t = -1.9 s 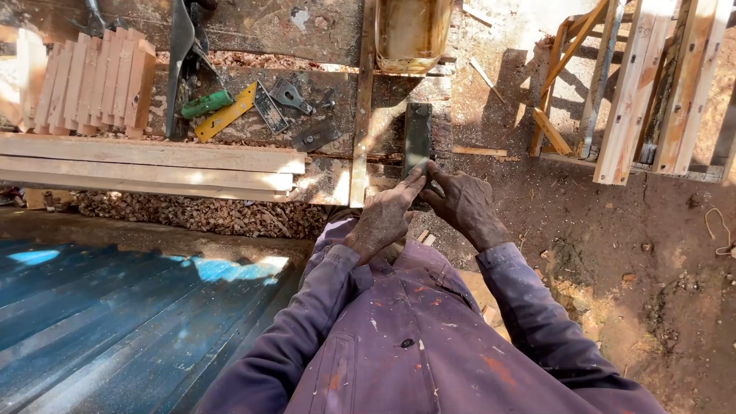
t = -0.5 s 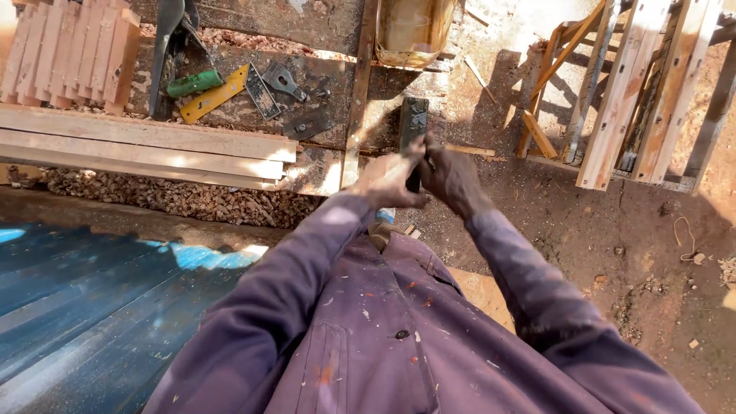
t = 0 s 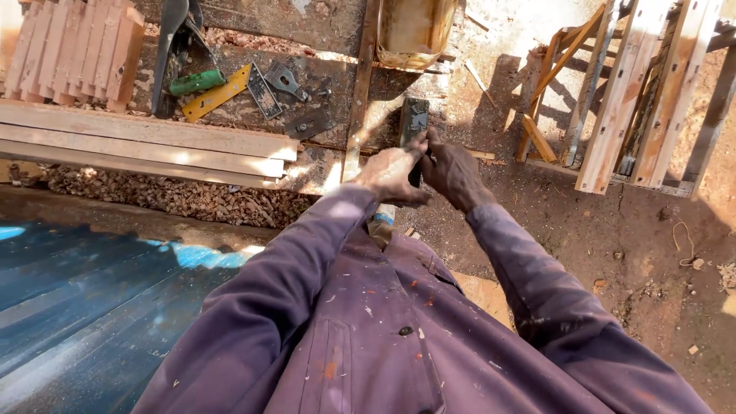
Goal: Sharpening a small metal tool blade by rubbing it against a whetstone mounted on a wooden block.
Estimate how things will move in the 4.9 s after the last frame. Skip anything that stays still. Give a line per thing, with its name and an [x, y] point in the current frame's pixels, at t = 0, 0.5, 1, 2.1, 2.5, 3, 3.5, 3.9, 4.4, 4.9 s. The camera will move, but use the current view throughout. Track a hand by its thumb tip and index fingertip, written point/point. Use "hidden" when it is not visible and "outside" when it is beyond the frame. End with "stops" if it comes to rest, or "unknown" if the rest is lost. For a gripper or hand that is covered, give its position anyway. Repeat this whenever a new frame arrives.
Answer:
slotted steel plane blade: [422, 153] [423, 151] [422, 149] [425, 144] [422, 172] [425, 185] [420, 199] [422, 172] [427, 150] [426, 145]
left hand: [435, 205]/[430, 142] [432, 203]/[428, 140] [433, 201]/[426, 139] [440, 191]/[432, 131] [432, 219]/[427, 162] [438, 228]/[429, 176] [429, 244]/[425, 185] [435, 222]/[430, 162] [445, 198]/[433, 141] [433, 187]/[436, 130]
right hand: [427, 155]/[431, 137] [422, 155]/[426, 133] [421, 155]/[424, 134] [422, 146]/[427, 126] [423, 178]/[426, 152] [423, 191]/[429, 166] [420, 203]/[423, 181] [420, 174]/[422, 150] [424, 152]/[429, 132] [427, 145]/[432, 122]

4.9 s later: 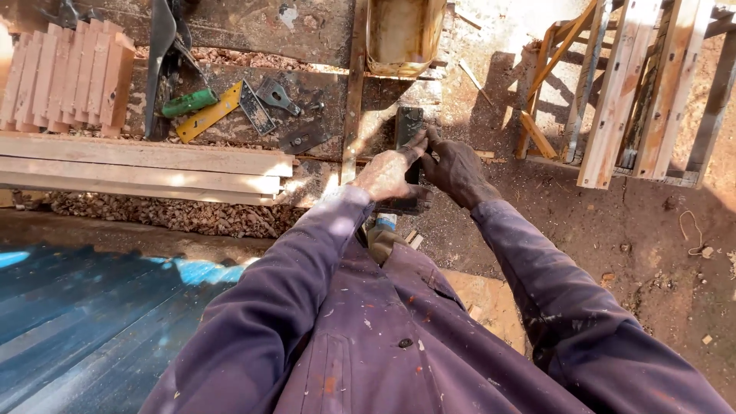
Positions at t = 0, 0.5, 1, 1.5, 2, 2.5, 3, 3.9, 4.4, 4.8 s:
slotted steel plane blade: [422, 153] [423, 155] [423, 162] [421, 180] [419, 201] [416, 212] [420, 180] [422, 171] [420, 194] [450, 174]
left hand: [431, 195]/[431, 137] [435, 198]/[431, 143] [439, 208]/[430, 153] [433, 224]/[425, 171] [437, 249]/[424, 191] [432, 259]/[422, 196] [438, 230]/[429, 167] [426, 216]/[427, 160] [424, 239]/[422, 183] [406, 148]/[406, 110]
right hand: [423, 153]/[427, 129] [425, 159]/[428, 137] [426, 163]/[427, 145] [423, 183]/[426, 157] [420, 206]/[422, 180] [414, 216]/[418, 188] [418, 185]/[423, 156] [425, 173]/[428, 150] [417, 201]/[421, 176] [443, 151]/[447, 117]

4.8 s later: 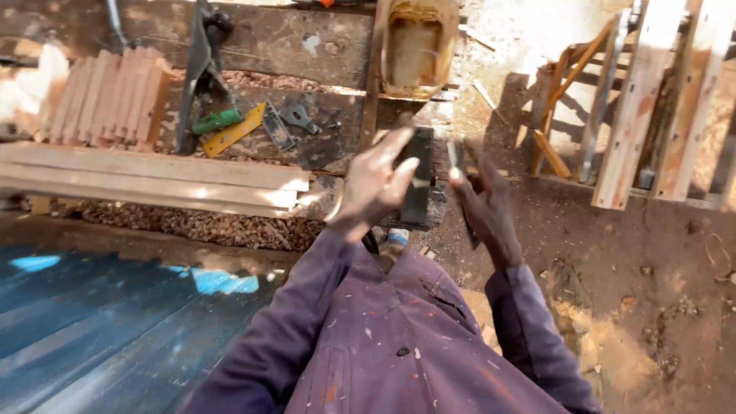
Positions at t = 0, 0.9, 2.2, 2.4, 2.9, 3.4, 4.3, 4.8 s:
slotted steel plane blade: [462, 195] [464, 276] [473, 259] [475, 258] [464, 259] [466, 270] [473, 293] [482, 298]
left hand: [422, 170]/[422, 135] [463, 266]/[469, 257] [485, 252]/[479, 220] [486, 245]/[477, 215] [471, 241]/[444, 216] [485, 269]/[485, 226] [491, 300]/[494, 250] [499, 305]/[501, 258]
right hand: [456, 173]/[461, 142] [484, 282]/[445, 255] [478, 237]/[473, 264] [480, 235]/[473, 263] [469, 241]/[464, 268] [467, 243]/[435, 243] [474, 252]/[440, 271] [485, 256]/[447, 287]

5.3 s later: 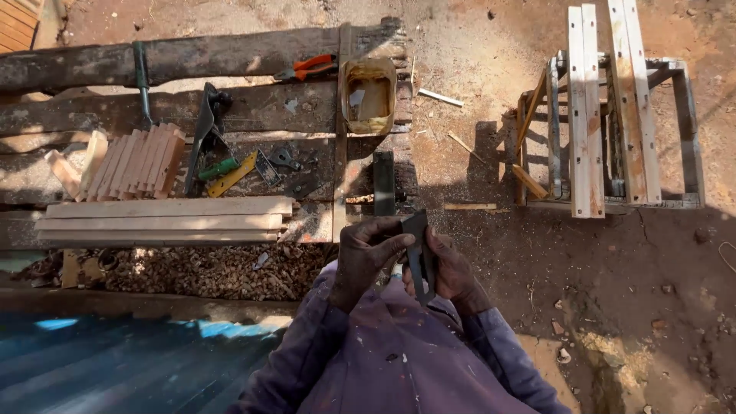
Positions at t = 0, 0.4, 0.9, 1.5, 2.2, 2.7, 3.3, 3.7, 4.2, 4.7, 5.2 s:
slotted steel plane blade: [420, 255] [404, 249] [388, 203] [387, 209] [385, 204] [382, 209] stops
left hand: [416, 236]/[407, 221] [386, 230]/[382, 232] [369, 211]/[373, 200] [385, 238]/[388, 209] [396, 232]/[386, 195] [396, 240]/[384, 206] [397, 244]/[384, 203] [394, 248]/[382, 203] [395, 251]/[384, 206] [393, 247]/[380, 202] [394, 240]/[384, 202]
right hand: [426, 228]/[408, 264] [406, 221]/[395, 254] [388, 215]/[395, 195] [383, 211]/[381, 190] [390, 207]/[390, 196] [387, 216]/[384, 197] stops

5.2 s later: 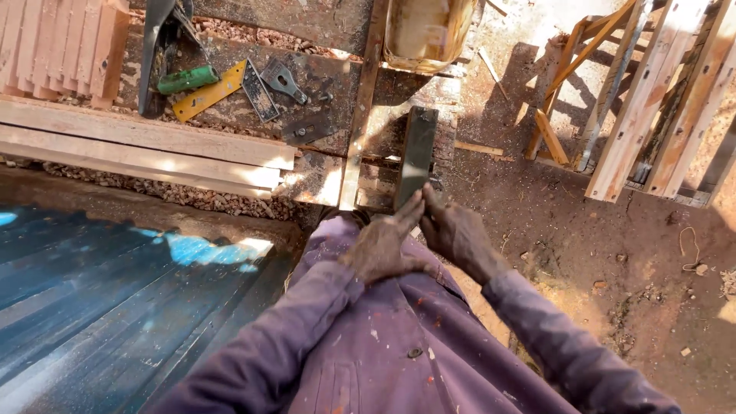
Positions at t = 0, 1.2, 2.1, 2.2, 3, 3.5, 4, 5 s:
slotted steel plane blade: [421, 212] [430, 184] [422, 215] [431, 196] [429, 178] [432, 170] [448, 145] [442, 206]
left hand: [437, 264]/[428, 202] [437, 231]/[433, 179] [431, 271]/[426, 204] [440, 246]/[435, 187] [439, 230]/[433, 175] [441, 220]/[437, 161] [448, 185]/[461, 126] [416, 229]/[426, 202]
right hand: [423, 222]/[424, 190] [431, 185]/[432, 161] [421, 224]/[421, 194] [432, 202]/[432, 174] [429, 187]/[429, 167] [435, 178]/[438, 145] [436, 156]/[448, 144] [434, 198]/[448, 209]

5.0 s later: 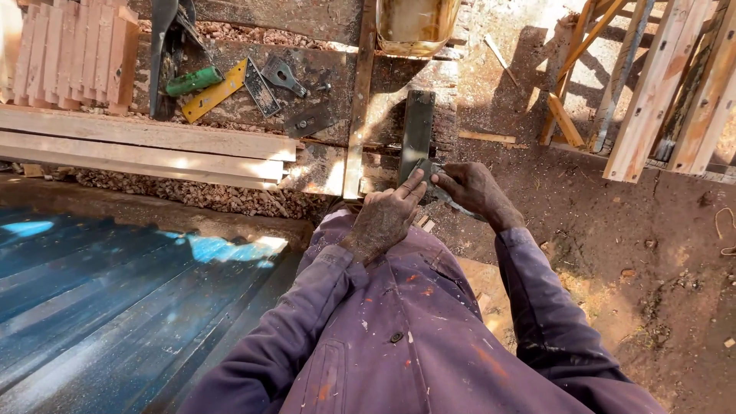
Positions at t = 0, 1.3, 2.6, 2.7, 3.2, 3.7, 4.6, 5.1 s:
slotted steel plane blade: [442, 186] [434, 156] [435, 125] [450, 98] [443, 188] [425, 181] [450, 133] [421, 174]
left hand: [416, 210]/[425, 182] [436, 194]/[438, 154] [419, 158]/[438, 118] [435, 130]/[450, 81] [415, 203]/[421, 176] [401, 205]/[415, 178] [396, 140]/[394, 116] [408, 205]/[408, 169]
right hand: [433, 179]/[448, 190] [454, 160]/[433, 137] [443, 127]/[443, 128] [456, 107]/[451, 100] [439, 183]/[443, 195] [428, 201]/[417, 151] [456, 144]/[446, 131] [437, 169]/[425, 152]

